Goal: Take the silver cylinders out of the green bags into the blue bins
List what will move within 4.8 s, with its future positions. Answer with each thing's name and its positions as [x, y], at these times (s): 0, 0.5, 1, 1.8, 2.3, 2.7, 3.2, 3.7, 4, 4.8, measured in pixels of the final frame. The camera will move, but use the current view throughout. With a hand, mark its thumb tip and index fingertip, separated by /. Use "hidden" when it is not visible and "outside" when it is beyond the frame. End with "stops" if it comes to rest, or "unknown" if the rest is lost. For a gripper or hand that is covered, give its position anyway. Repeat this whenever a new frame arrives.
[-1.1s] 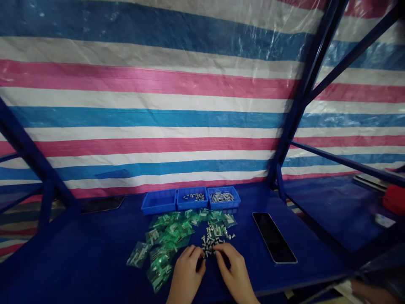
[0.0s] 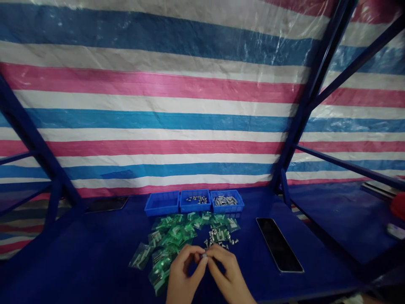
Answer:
left hand: [206, 258]/[205, 255] [198, 220]/[198, 211] [203, 255]/[209, 255] [200, 247]/[200, 241] [202, 251]/[200, 246] [206, 250]/[205, 248] [198, 212]/[199, 205] [209, 266]/[214, 236] [208, 254]/[211, 236] [207, 228]/[214, 229]
right hand: [208, 257]/[201, 264] [218, 259]/[210, 258] [218, 261]/[210, 260] [208, 252]/[204, 246] [211, 250]/[205, 250] [209, 250]/[206, 262] [215, 249]/[211, 256] [240, 241]/[234, 236] [231, 238]/[229, 235] [229, 235]/[226, 235]

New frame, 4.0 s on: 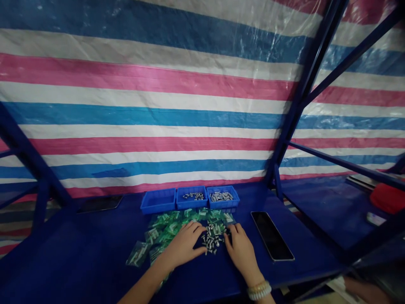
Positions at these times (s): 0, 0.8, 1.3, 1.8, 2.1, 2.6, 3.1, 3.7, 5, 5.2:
small green plastic bag: [218, 229] [218, 229] [216, 231] [214, 233] [206, 230] stops
left hand: [206, 248]/[208, 231] [203, 224]/[210, 225] [208, 225]/[217, 222] [208, 227]/[210, 228] [198, 223]/[203, 226] [189, 210]/[196, 211] [198, 215]/[197, 208] [200, 218]/[198, 213] [186, 226]/[192, 230] [188, 220]/[194, 223]
right hand: [228, 232]/[226, 229] [226, 230]/[223, 229] [227, 231]/[221, 228] [223, 246]/[217, 243] [215, 243]/[209, 240] [223, 230]/[221, 231] [201, 210]/[198, 210] [203, 212]/[201, 216] [203, 226]/[203, 225] [204, 224]/[202, 225]

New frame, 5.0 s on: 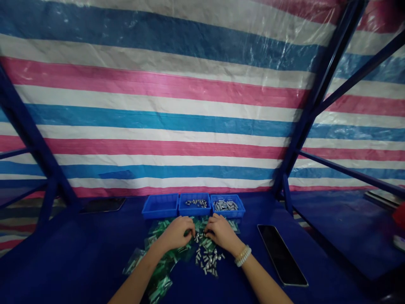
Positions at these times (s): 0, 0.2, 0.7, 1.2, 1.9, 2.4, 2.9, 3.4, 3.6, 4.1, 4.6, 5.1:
left hand: [187, 234]/[193, 239] [190, 228]/[196, 233] [202, 225]/[201, 222] [204, 226]/[201, 221] [194, 209]/[200, 201] [192, 216]/[199, 212] [199, 218]/[199, 215] [204, 220]/[201, 219] [205, 223]/[202, 220] [203, 218]/[202, 217] [195, 217]/[200, 215] [192, 229]/[196, 230]
right hand: [206, 236]/[205, 235] [206, 234]/[204, 235] [205, 224]/[201, 223] [206, 219]/[206, 225] [206, 231]/[202, 230] [206, 234]/[205, 231] [208, 218]/[204, 216] [207, 221]/[204, 221] [208, 219]/[204, 220] [206, 219]/[202, 222] [205, 229]/[202, 231] [201, 236]/[201, 235]

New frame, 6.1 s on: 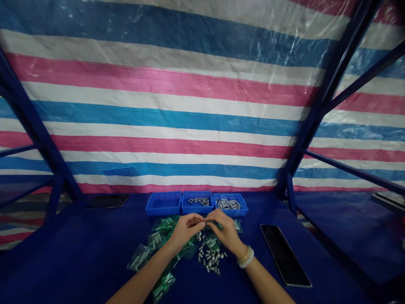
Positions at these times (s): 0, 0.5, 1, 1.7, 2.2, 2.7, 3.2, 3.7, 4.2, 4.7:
left hand: [206, 224]/[205, 222] [209, 226]/[205, 222] [202, 204]/[205, 197] [195, 234]/[199, 234] [201, 224]/[200, 221] [206, 229]/[203, 224] [206, 214]/[206, 211] [199, 228]/[204, 229] [203, 223]/[204, 224] [203, 218]/[203, 216]

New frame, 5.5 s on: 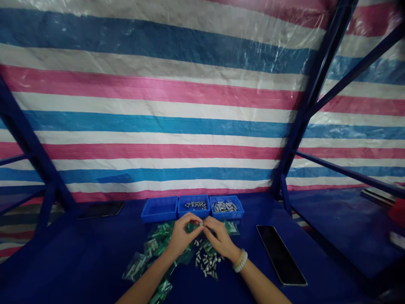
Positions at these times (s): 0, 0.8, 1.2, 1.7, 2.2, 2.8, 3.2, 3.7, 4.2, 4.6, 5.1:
silver cylinder: hidden hidden [195, 221] [199, 230] [200, 227] hidden hidden hidden hidden hidden hidden
silver cylinder: hidden hidden hidden hidden hidden hidden [198, 234] [200, 226] [202, 226] hidden hidden
left hand: [202, 225]/[202, 223] [194, 244]/[199, 242] [194, 224]/[197, 223] [200, 234]/[199, 230] [199, 229]/[199, 227] [197, 232]/[200, 231] [195, 236]/[199, 236] [200, 228]/[200, 227] [203, 229]/[200, 226] [197, 212]/[198, 209] [200, 243]/[202, 242]
right hand: [204, 226]/[201, 232] [208, 222]/[204, 223] [206, 228]/[201, 224] [202, 231]/[198, 231] [202, 231]/[200, 233] [210, 222]/[205, 224] [210, 221]/[205, 223] [204, 229]/[199, 225] [205, 226]/[204, 228] [208, 220]/[206, 228] [212, 216]/[210, 223]

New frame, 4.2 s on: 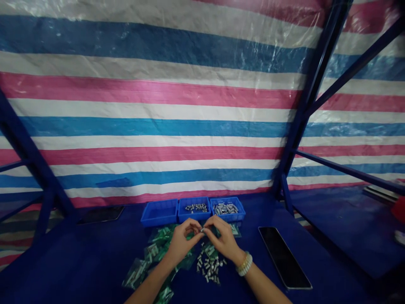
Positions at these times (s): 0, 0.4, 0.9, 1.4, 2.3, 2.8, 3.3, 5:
silver cylinder: hidden hidden hidden [199, 226] [195, 205] hidden hidden hidden
left hand: [204, 232]/[200, 230] [198, 215]/[198, 212] [201, 246]/[204, 246] [197, 229]/[198, 228] [195, 209]/[197, 205] [211, 237]/[214, 239] [202, 229]/[202, 227] [200, 259]/[207, 257]
right hand: [206, 230]/[205, 231] [209, 224]/[207, 231] [213, 219]/[210, 226] [203, 233]/[199, 226] [211, 220]/[207, 226] [219, 212]/[215, 218] [209, 222]/[206, 220] [228, 264]/[222, 257]

